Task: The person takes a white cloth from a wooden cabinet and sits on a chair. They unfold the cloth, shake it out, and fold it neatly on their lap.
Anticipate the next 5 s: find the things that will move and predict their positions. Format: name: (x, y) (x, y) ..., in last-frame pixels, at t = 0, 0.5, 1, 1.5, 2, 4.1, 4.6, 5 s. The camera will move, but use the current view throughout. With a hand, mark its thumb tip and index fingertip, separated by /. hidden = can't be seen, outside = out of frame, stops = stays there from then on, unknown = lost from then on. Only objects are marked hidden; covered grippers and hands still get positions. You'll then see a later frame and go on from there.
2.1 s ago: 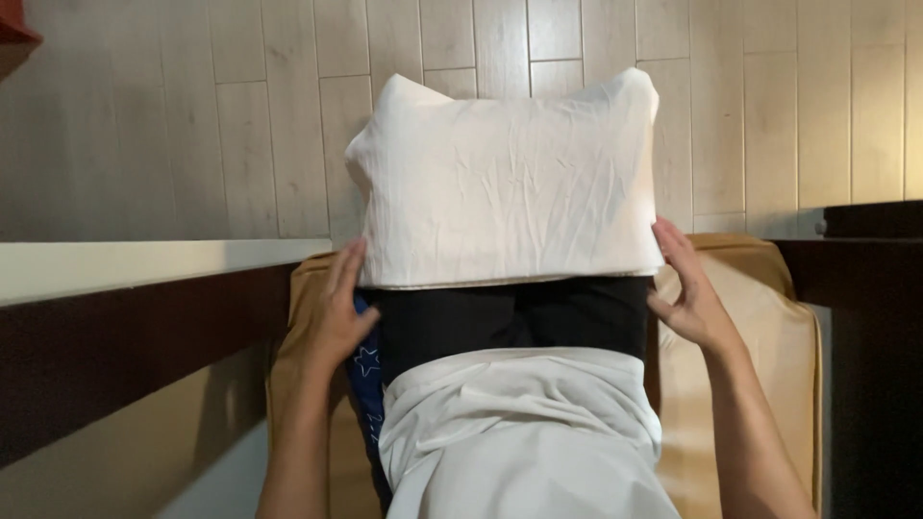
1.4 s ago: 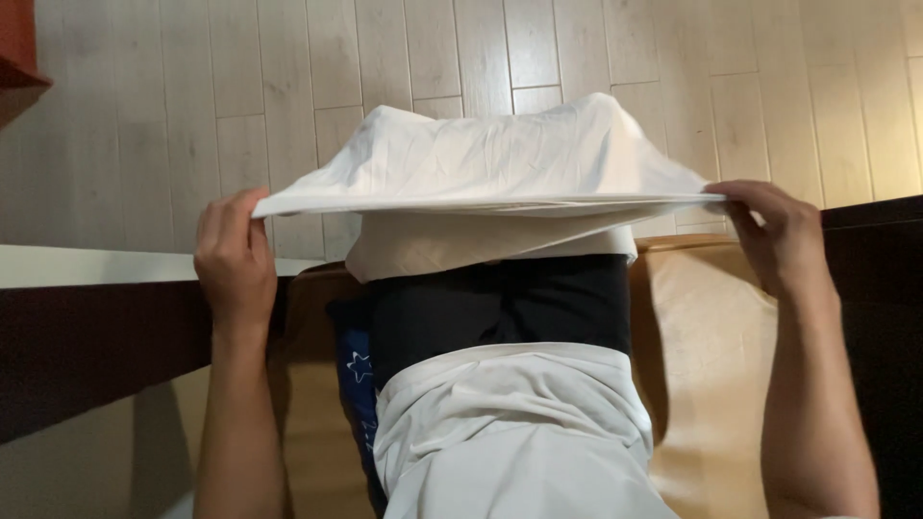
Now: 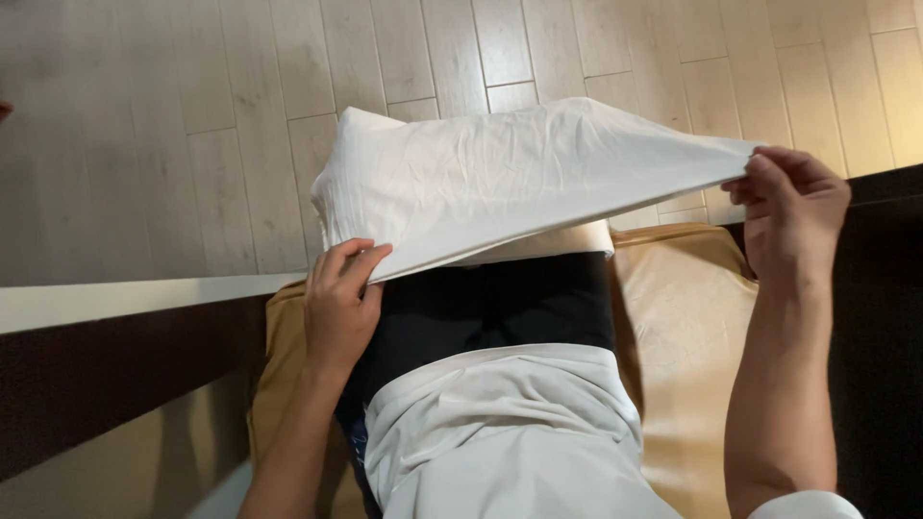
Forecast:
white cloth: (483, 185) (488, 169) (467, 132) (484, 186) (480, 209) (495, 260) (474, 225) (488, 232)
left hand: (374, 278)/(387, 247) (281, 244)/(292, 208) (208, 92)/(206, 61) (252, 256)/(245, 234) (247, 294)/(240, 281) (119, 200)/(61, 184) (63, 312)/(34, 317) (264, 334)/(250, 336)
right hand: (755, 158)/(760, 152) (782, 105)/(781, 96) (752, 33)/(745, 43) (744, 193)/(738, 187) (739, 248)/(740, 244) (842, 121)/(857, 110) (855, 224)/(839, 200) (728, 289)/(726, 289)

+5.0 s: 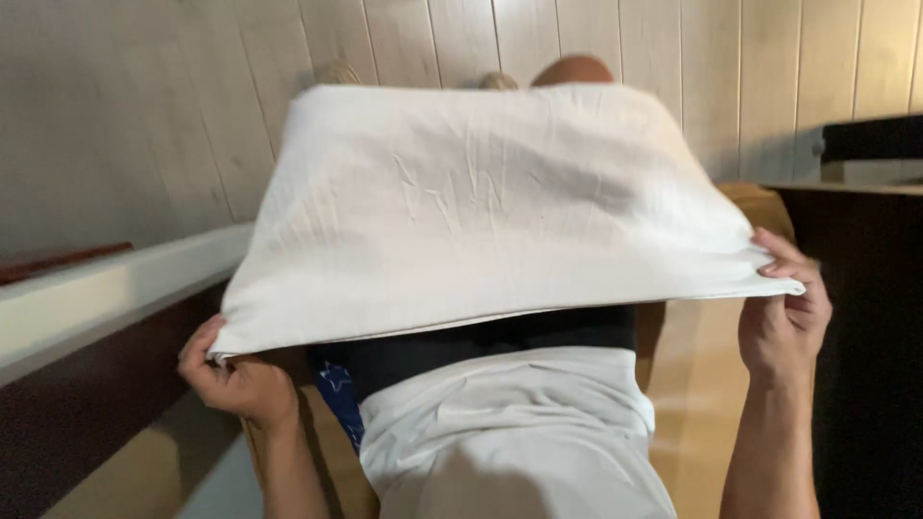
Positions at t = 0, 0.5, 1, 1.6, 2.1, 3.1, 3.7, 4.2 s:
white cloth: (490, 209) (485, 197) (475, 283) (482, 202) (486, 200) (478, 205) (484, 209) (482, 215)
left hand: (233, 326)/(215, 330) (211, 302)/(193, 314) outside (280, 170)/(292, 180) (212, 162)/(211, 165) (245, 97)/(228, 111) (292, 118)/(294, 128) (220, 86)/(221, 97)
right hand: (770, 282)/(767, 280) (772, 270)/(771, 267) outside (702, 112)/(692, 111) (741, 101)/(737, 105) (677, 55)/(669, 67) (665, 100)/(660, 105) (693, 68)/(710, 73)

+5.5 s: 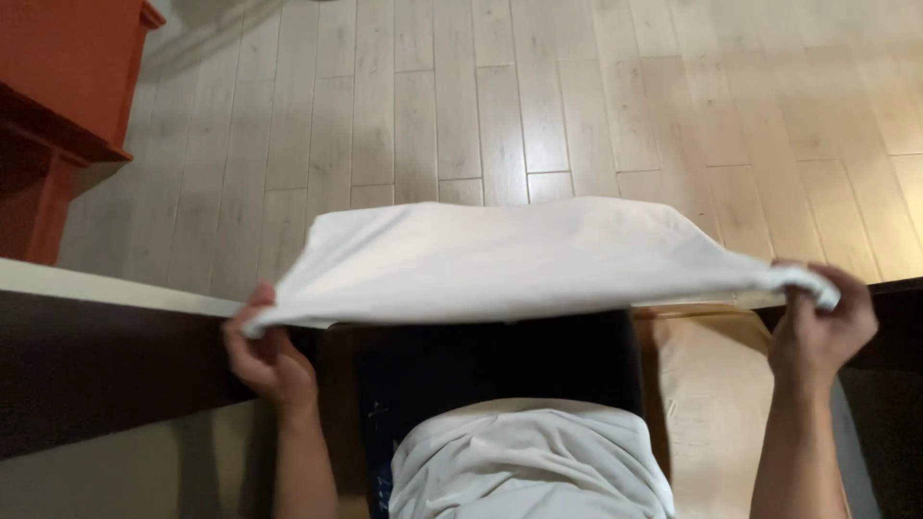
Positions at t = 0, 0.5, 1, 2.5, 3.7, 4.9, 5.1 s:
white cloth: (512, 262) (474, 394) (555, 376) (497, 181) (531, 232) (521, 242) (514, 306)
left hand: (274, 316)/(265, 309) (132, 303)/(150, 299) (556, 263)/(566, 214) (270, 80)/(299, 99) (429, 315)/(407, 291) (425, 309)/(389, 277) (442, 345)/(419, 329)
right hand: (794, 275)/(815, 268) outside/(897, 291) (616, 226)/(579, 236) (716, 146)/(766, 57) (499, 297)/(470, 237) (691, 227)/(654, 215) (650, 276)/(632, 271)

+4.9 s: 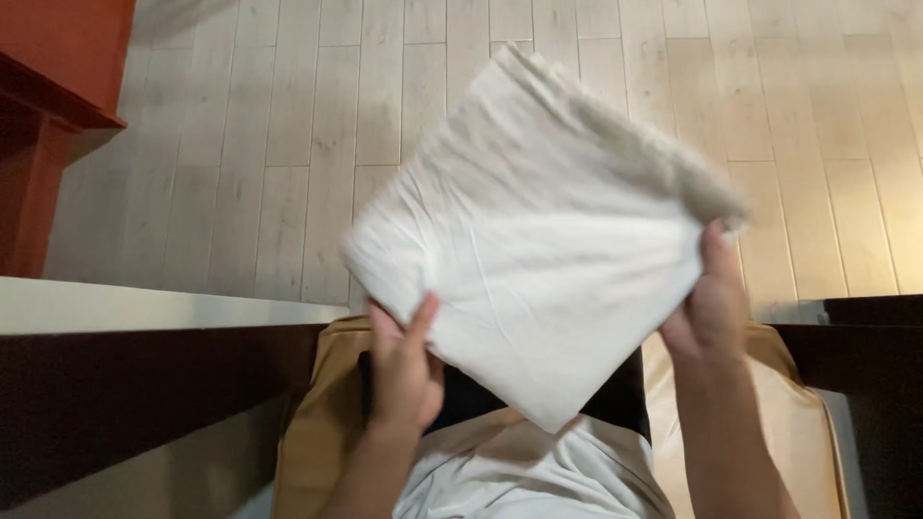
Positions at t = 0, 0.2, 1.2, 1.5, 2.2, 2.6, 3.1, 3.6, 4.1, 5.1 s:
white cloth: (537, 238) (523, 300) (528, 295) (534, 279) (515, 282) (521, 279) (499, 287) (517, 281) (514, 299) (527, 307)
left hand: (432, 306)/(394, 267) (447, 340)/(423, 320) (405, 273)/(393, 254) (426, 281)/(412, 228) (462, 172)/(452, 181) (418, 255)/(411, 276) (395, 295)/(385, 301) (442, 248)/(428, 198) (443, 198)/(430, 200) (417, 298)/(407, 300)
right hand: (719, 231)/(678, 215) (665, 276)/(646, 268) (570, 420)/(561, 411) (612, 363)/(609, 350) (556, 179)/(564, 179) (606, 212)/(617, 222) (574, 201)/(588, 185) (563, 409)/(612, 353) (587, 415)/(583, 402) (648, 268)/(658, 254)

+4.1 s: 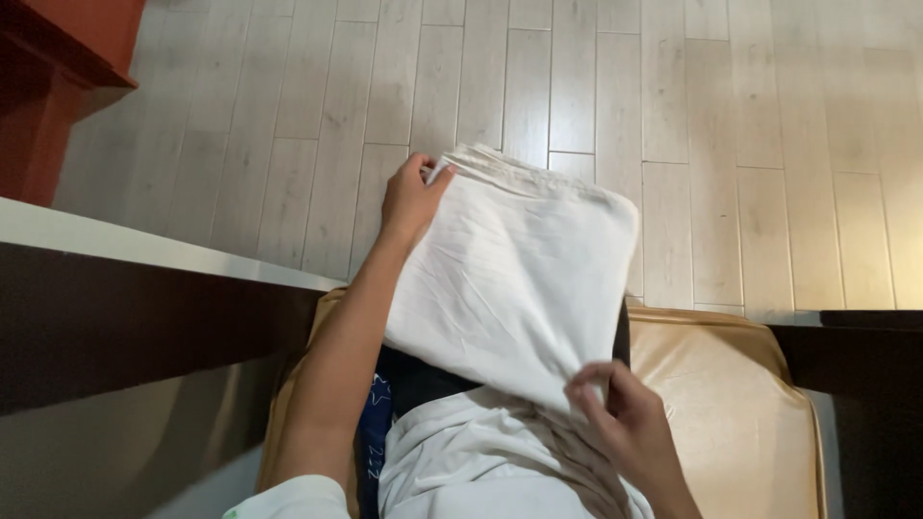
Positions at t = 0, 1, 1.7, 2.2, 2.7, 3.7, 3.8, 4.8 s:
white cloth: (512, 277) (524, 287) (526, 288) (519, 284) (521, 290) (530, 289) stops
left hand: (450, 170)/(436, 172) (415, 268)/(405, 270) (459, 246)/(444, 239) (443, 273)/(430, 277) (431, 260)/(417, 238) (417, 333)/(409, 318) (417, 322)/(411, 313) (394, 309)/(396, 295)
right hand: (574, 396)/(571, 383) (648, 259)/(660, 246) (549, 229)/(546, 181) (571, 268)/(561, 224) (580, 204)/(580, 192) (695, 319)/(674, 305) (698, 291)/(680, 281) (700, 265)/(689, 274)

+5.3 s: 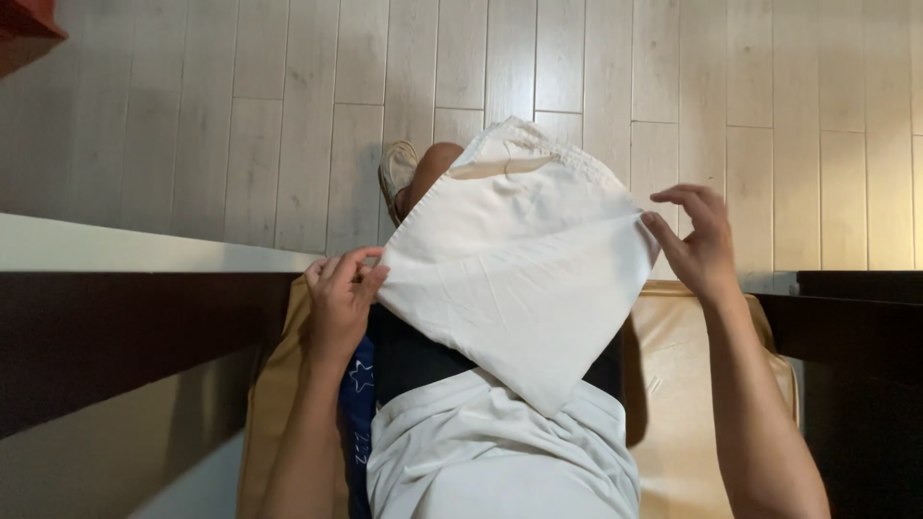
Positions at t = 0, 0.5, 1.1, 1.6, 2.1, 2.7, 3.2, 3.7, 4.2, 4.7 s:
white cloth: (522, 267) (517, 248) (512, 261) (512, 261) (517, 262) (518, 250) (518, 246) (515, 243) (512, 244) (517, 214)
left hand: (391, 265)/(386, 249) (409, 271)/(395, 257) (407, 271)/(401, 274) (404, 269)/(400, 270) (402, 264)/(396, 263) (386, 267)/(377, 265) (382, 254)/(375, 251) (409, 251)/(390, 258) (403, 245)/(371, 273) (501, 302)/(499, 251)
right hand: (642, 214)/(650, 199) (561, 261)/(555, 236) (522, 252)/(525, 253) (539, 266)/(555, 263) (559, 273)/(562, 278) (669, 214)/(661, 221) (658, 208)/(659, 202) (594, 214)/(605, 210) (598, 193)/(607, 211) (483, 350)/(499, 268)

